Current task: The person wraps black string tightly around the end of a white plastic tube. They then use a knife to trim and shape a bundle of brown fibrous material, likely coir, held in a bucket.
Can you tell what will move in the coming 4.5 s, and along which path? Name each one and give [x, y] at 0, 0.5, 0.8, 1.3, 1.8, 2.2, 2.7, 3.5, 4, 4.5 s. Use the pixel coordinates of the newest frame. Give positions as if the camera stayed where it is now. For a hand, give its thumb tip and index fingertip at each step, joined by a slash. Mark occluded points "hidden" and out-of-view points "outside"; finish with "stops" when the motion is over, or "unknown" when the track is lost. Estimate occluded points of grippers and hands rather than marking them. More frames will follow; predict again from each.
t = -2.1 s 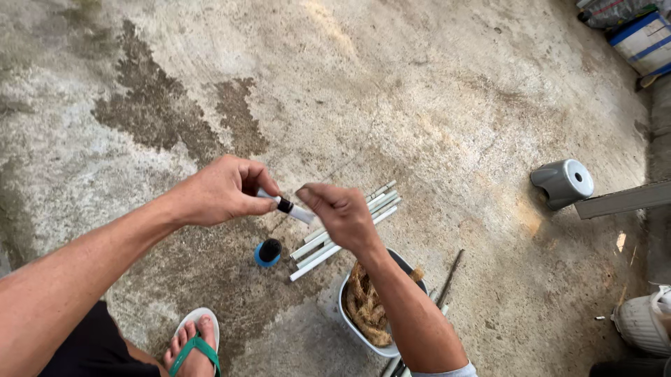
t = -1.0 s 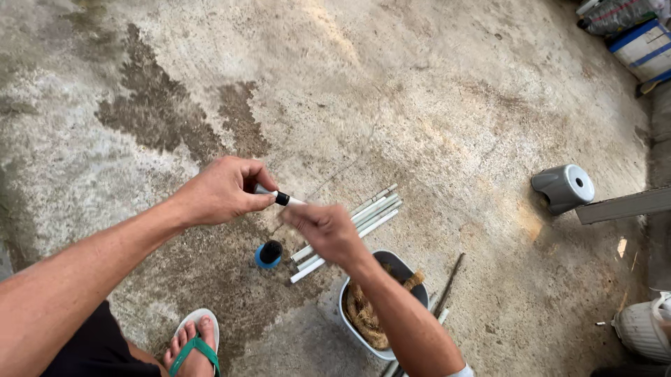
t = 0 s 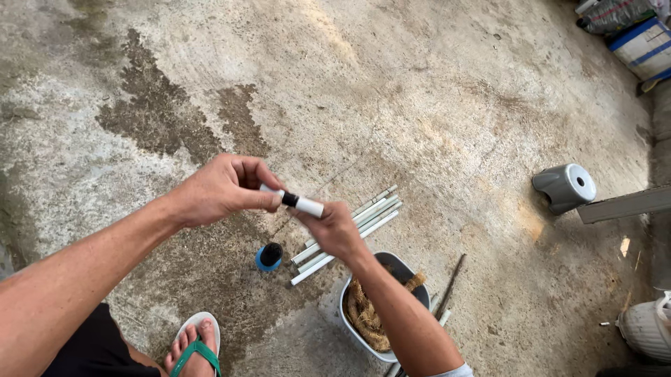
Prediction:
short white plastic tube: [292, 201] [281, 199] [289, 194] [273, 197] [287, 211] [283, 195] [277, 198] [272, 194] [288, 210] [285, 191]
black string: [289, 202] [277, 204] [285, 199] [276, 199] [286, 207] [280, 196] [274, 203] [276, 196] [287, 205] [281, 197]
right hand: [291, 212]/[288, 216] [277, 230]/[273, 228] [284, 223]/[280, 223] [287, 211]/[283, 212] [296, 197]/[290, 201] [294, 198]/[288, 195] [277, 228]/[275, 227] [285, 209]/[281, 211] [300, 193]/[294, 192] [279, 223]/[274, 226]

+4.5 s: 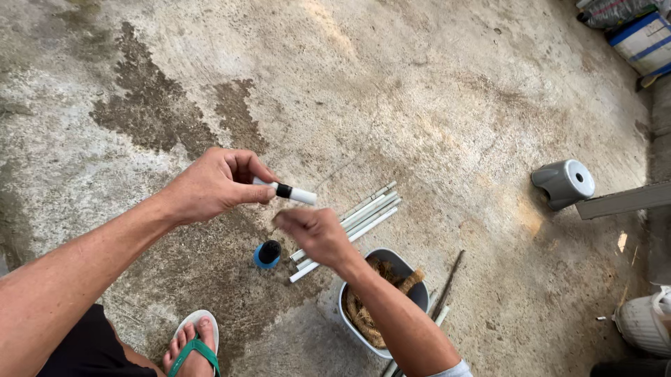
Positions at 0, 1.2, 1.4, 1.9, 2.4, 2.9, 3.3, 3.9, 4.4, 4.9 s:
short white plastic tube: [286, 192] [285, 189] [285, 216] [289, 204] [283, 195] [272, 196] [269, 197] [287, 206] [283, 196] [273, 202]
black string: [282, 197] [279, 196] [286, 210] [287, 203] [277, 201] [276, 198] [273, 200] [286, 205] [279, 201] [271, 206]
left hand: [269, 194]/[269, 190] [268, 191]/[268, 185] [270, 217]/[269, 212] [271, 204]/[273, 202] [270, 195]/[268, 191] [263, 200]/[260, 198] [262, 203]/[258, 201] [272, 208]/[272, 204] [268, 196]/[268, 193] [259, 206]/[257, 203]
right hand: [280, 223]/[275, 225] [273, 234]/[269, 232] [302, 196]/[297, 193] [291, 211]/[286, 206] [270, 235]/[265, 233] [287, 203]/[280, 205] [282, 209]/[276, 207] [286, 215]/[281, 214] [274, 233]/[269, 232] [276, 226]/[271, 230]

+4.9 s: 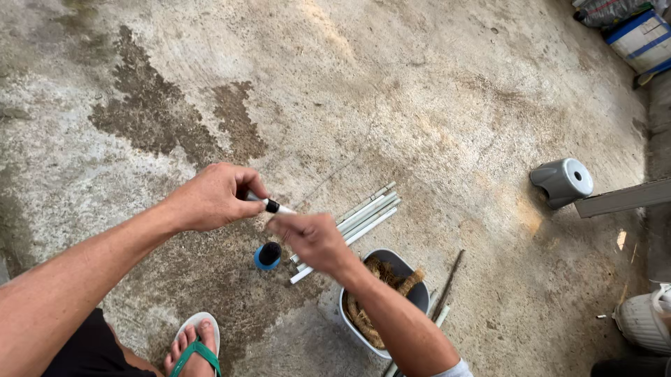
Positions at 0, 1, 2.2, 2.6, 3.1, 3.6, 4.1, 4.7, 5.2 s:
short white plastic tube: [274, 206] [289, 202] [283, 193] [278, 194] [274, 210] [289, 212] [277, 199] [286, 217] [290, 196]
black string: [272, 210] [286, 205] [279, 198] [274, 201] [274, 206] [287, 209] [274, 206] [286, 211] [285, 201]
left hand: [260, 210]/[258, 207] [271, 205]/[272, 201] [270, 195]/[268, 193] [264, 196]/[261, 195] [261, 211]/[258, 210] [271, 213]/[273, 210] [264, 202]/[262, 200] [273, 217]/[271, 213] [274, 200]/[274, 194]
right hand: [277, 230]/[272, 234] [285, 221]/[280, 222] [279, 227]/[274, 229] [276, 229]/[272, 231] [290, 206]/[284, 207] [298, 201]/[293, 201] [274, 237]/[269, 238] [300, 198]/[296, 199] [281, 225]/[276, 227]

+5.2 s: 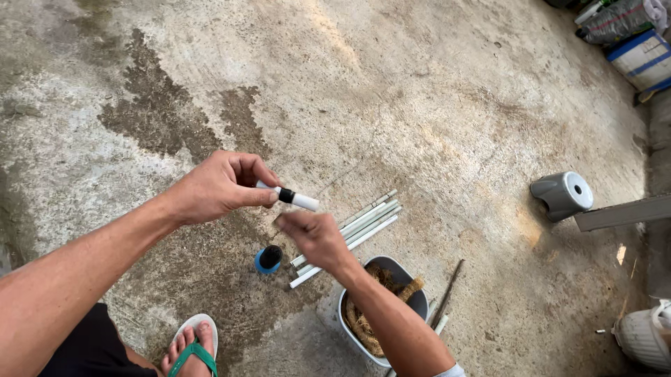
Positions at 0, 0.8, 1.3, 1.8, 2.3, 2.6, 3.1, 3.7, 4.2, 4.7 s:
short white plastic tube: [288, 196] [275, 191] [279, 217] [286, 195] [272, 194] [280, 188] [272, 205] [282, 192] [275, 201] [283, 218]
black string: [284, 201] [272, 199] [281, 211] [284, 198] [271, 198] [276, 195] [273, 203] [278, 198] [277, 203] [285, 213]
left hand: [273, 199]/[272, 193] [258, 195]/[256, 194] [262, 219]/[262, 215] [267, 199]/[269, 192] [263, 196]/[260, 194] [265, 192]/[264, 188] [260, 207]/[257, 205] [267, 194]/[266, 191] [263, 207]/[261, 208] [273, 218]/[271, 215]
right hand: [279, 224]/[274, 226] [276, 229]/[272, 229] [300, 191]/[294, 194] [286, 213]/[281, 213] [280, 217]/[275, 219] [275, 229]/[273, 230] [289, 204]/[283, 204] [279, 229]/[273, 228] [289, 215]/[283, 215] [302, 198]/[297, 197]

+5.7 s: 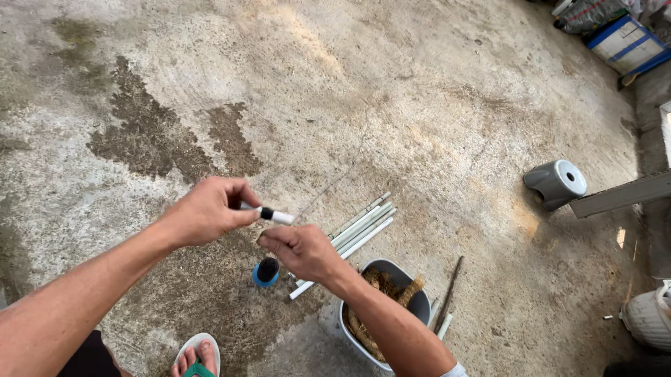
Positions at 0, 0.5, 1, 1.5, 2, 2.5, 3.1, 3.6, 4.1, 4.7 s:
short white plastic tube: [268, 214] [270, 229] [278, 215] [265, 216] [279, 228] [273, 205] [274, 232] [271, 203] [266, 213] [278, 196]
black string: [265, 219] [273, 223] [277, 218] [263, 221] [279, 223] [271, 211] [275, 227] [268, 209] [272, 215] [276, 203]
left hand: [256, 216]/[254, 217] [259, 230]/[259, 226] [261, 218]/[261, 217] [253, 220]/[251, 218] [265, 228]/[266, 224] [260, 211]/[260, 205] [260, 235]/[259, 231] [255, 208]/[257, 200] [260, 218]/[257, 215] [260, 201]/[261, 194]
right hand: [266, 246]/[265, 249] [285, 209]/[281, 210] [280, 231]/[281, 236] [270, 239]/[266, 243] [291, 208]/[286, 210] [268, 241]/[263, 242] [286, 210]/[282, 210] [267, 242]/[263, 243] [287, 217]/[280, 222] [272, 236]/[267, 239]

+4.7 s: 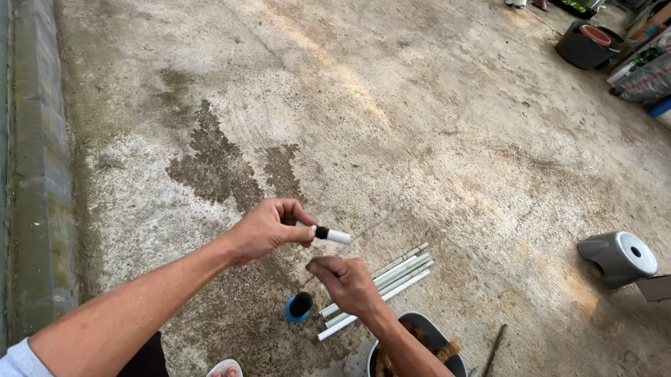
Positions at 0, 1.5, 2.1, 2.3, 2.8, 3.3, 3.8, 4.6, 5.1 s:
short white plastic tube: [324, 232] [318, 230] [324, 256] [312, 239] [319, 256] [324, 243] [311, 244] [312, 240] [310, 253]
black string: [320, 239] [313, 237] [322, 253] [310, 243] [320, 251] [320, 246] [309, 248] [310, 244] [317, 253]
left hand: [309, 236]/[309, 230] [306, 233]/[304, 230] [312, 255]/[310, 252] [301, 240]/[299, 239] [308, 258]/[307, 253] [308, 244]/[307, 241] [302, 246]/[300, 244] [301, 244]/[297, 243] [307, 259]/[305, 254]
right hand: [314, 270]/[309, 272] [310, 269]/[306, 275] [333, 241]/[325, 244] [314, 265]/[309, 267] [331, 241]/[326, 241] [322, 259]/[319, 266] [314, 268]/[308, 270] [313, 267]/[308, 266] [322, 258]/[318, 255]

